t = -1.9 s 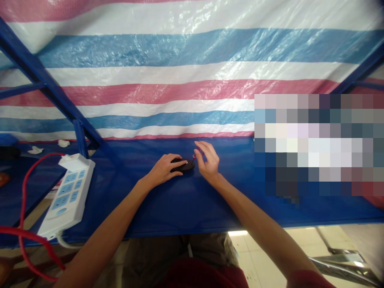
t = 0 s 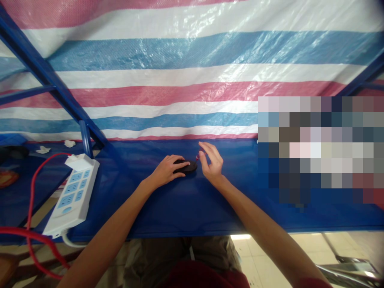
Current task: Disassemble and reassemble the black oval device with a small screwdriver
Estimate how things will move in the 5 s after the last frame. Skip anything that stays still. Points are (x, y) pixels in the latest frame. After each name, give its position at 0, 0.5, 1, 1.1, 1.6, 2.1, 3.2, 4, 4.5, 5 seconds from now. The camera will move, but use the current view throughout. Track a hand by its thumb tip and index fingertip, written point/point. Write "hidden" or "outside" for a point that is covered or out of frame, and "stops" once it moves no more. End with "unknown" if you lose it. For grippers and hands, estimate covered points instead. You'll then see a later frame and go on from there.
left hand: (185, 175)/(189, 164) (185, 175)/(189, 164) (185, 175)/(189, 164) (185, 175)/(189, 164) (185, 175)/(190, 164) (185, 174)/(190, 163) (183, 172)/(194, 163) (177, 160)/(181, 159) (179, 169)/(180, 163) (178, 163)/(177, 164)
right hand: (202, 153)/(199, 144) (201, 153)/(199, 146) (202, 153)/(200, 146) (203, 153)/(199, 146) (202, 153)/(199, 145) (203, 153)/(199, 144) (206, 145)/(205, 138) (187, 167)/(186, 158) (186, 169)/(186, 162) (185, 169)/(187, 161)

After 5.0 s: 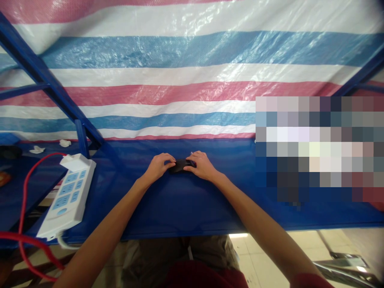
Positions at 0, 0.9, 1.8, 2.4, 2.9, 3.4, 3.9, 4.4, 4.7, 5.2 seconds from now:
small red and clear screwdriver: hidden hidden hidden hidden hidden hidden hidden (194, 158) (196, 157) (200, 152)
left hand: (176, 162)/(176, 164) (175, 165)/(177, 163) (173, 163)/(177, 162) (174, 163)/(177, 163) (174, 162)/(177, 161) (177, 167)/(179, 163) (177, 167)/(179, 159) (179, 170)/(185, 161) (178, 169)/(185, 161) (181, 170)/(186, 162)
right hand: (184, 168)/(186, 161) (184, 168)/(186, 161) (184, 168)/(186, 160) (183, 168)/(185, 161) (183, 168)/(186, 161) (184, 168)/(186, 161) (187, 169)/(183, 155) (193, 158)/(193, 154) (197, 156)/(195, 149) (200, 149)/(208, 135)

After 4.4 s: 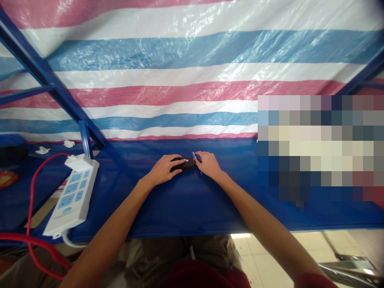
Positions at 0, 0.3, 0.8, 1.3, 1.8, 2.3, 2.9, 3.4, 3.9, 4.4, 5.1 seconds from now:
small red and clear screwdriver: (196, 158) (197, 157) (202, 152) (197, 152) (196, 153) (197, 154) (197, 153) (204, 155) (203, 168) hidden hidden
left hand: (181, 170)/(186, 161) (180, 169)/(187, 161) (183, 170)/(188, 162) (183, 171)/(188, 163) (184, 171)/(188, 163) (184, 171)/(188, 163) (183, 171)/(188, 163) (183, 171)/(188, 162) (179, 166)/(182, 157) (175, 159)/(179, 159) (179, 171)/(181, 163)
right hand: (194, 158)/(195, 154) (199, 156)/(196, 149) (202, 149)/(210, 135) (195, 154)/(197, 139) (199, 151)/(198, 139) (199, 151)/(199, 139) (199, 151)/(199, 138) (206, 145)/(207, 135) (200, 155)/(201, 154) (184, 170)/(185, 157) (185, 171)/(186, 161)

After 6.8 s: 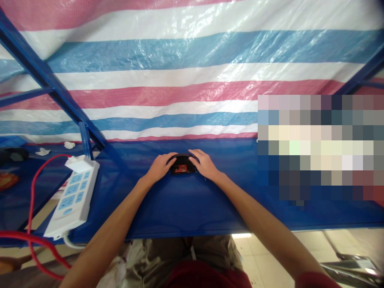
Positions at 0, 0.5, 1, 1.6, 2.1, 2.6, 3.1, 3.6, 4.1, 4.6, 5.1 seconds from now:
left hand: (176, 159)/(179, 155) (177, 158)/(175, 153) (183, 174)/(184, 172) (181, 167)/(181, 167) (179, 171)/(177, 167) (174, 161)/(177, 162) (174, 163)/(176, 164) (174, 161)/(176, 162) (174, 158)/(175, 159) (173, 155)/(174, 156) (174, 152)/(175, 156)
right hand: (191, 157)/(188, 151) (199, 158)/(201, 153) (199, 158)/(201, 155) (198, 158)/(201, 155) (199, 157)/(201, 154) (199, 157)/(201, 154) (199, 156)/(201, 154) (199, 157)/(201, 154) (199, 155)/(201, 154) (195, 154)/(193, 146) (184, 169)/(181, 154)

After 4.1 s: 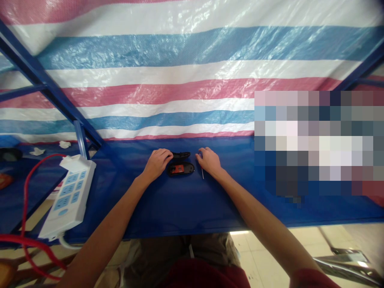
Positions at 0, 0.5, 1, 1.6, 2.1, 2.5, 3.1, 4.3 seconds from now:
black mouse top cover: (180, 156) (180, 155) (178, 161) stops
left hand: (172, 157)/(172, 159) (170, 154)/(172, 155) (171, 151)/(173, 155) (178, 178)/(180, 153) (176, 176)/(179, 153) (177, 175)/(180, 155) (176, 175)/(179, 156) (176, 170)/(177, 160)
right hand: (197, 154)/(199, 152) (192, 153)/(191, 144) (181, 168)/(179, 153) (188, 167)/(184, 154) (184, 171)/(180, 158) (184, 173)/(179, 161) (183, 173)/(179, 161) (187, 170)/(181, 157)

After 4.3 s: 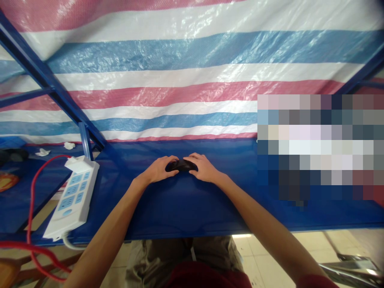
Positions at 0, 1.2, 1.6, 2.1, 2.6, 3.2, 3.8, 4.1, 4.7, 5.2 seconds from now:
small red and clear screwdriver: hidden (203, 170) (202, 158) (200, 152) (194, 151) (191, 152) (187, 154) (187, 154) (203, 152) (200, 155)
left hand: (178, 171)/(179, 162) (184, 173)/(186, 160) (185, 174)/(186, 160) (185, 170)/(187, 159) (176, 155)/(176, 155) (177, 155)/(175, 153) (173, 153)/(172, 153) (174, 152)/(174, 152) (185, 175)/(190, 164) (188, 176)/(190, 163)
right hand: (190, 171)/(183, 159) (199, 156)/(202, 150) (203, 148)/(204, 145) (207, 144)/(211, 140) (203, 148)/(210, 145) (200, 149)/(207, 148) (194, 155)/(202, 153) (194, 156)/(199, 152) (207, 148)/(214, 140) (201, 152)/(205, 143)

